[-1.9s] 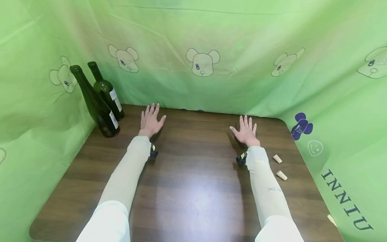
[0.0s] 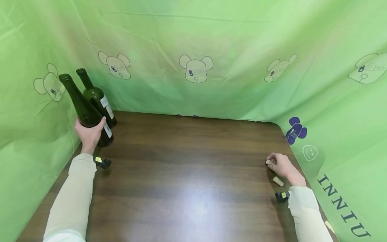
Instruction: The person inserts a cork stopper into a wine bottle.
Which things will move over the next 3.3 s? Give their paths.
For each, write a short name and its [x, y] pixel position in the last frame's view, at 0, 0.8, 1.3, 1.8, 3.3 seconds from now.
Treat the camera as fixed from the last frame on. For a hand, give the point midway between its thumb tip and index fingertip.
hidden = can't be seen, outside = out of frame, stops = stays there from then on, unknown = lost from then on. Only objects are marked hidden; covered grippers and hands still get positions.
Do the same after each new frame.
tall tapered green wine bottle: [86, 112] [159, 110] [187, 120] [199, 125] [198, 124]
beige cork stopper: [270, 163] [249, 116] [221, 86] [210, 86] [203, 90]
left hand: [98, 114] [169, 115] [196, 126] [206, 131] [206, 131]
right hand: [273, 164] [251, 117] [226, 85] [214, 84] [204, 89]

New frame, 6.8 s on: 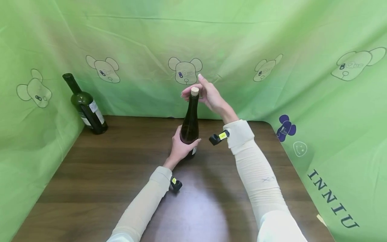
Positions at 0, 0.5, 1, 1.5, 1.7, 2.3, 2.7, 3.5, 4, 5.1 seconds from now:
right hand: [194, 83] [194, 94] stops

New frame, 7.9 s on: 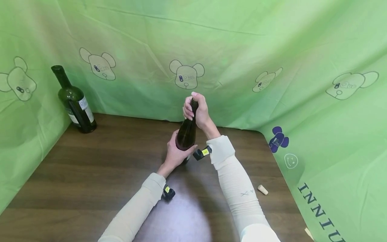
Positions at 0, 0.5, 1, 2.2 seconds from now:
tall tapered green wine bottle: [187, 131] [187, 131] [189, 133] [203, 112]
beige cork stopper: [195, 97] [195, 98] [200, 97] [216, 77]
left hand: [194, 137] [194, 138] [195, 138] [118, 129]
right hand: [196, 102] [196, 101] [191, 108] [213, 84]

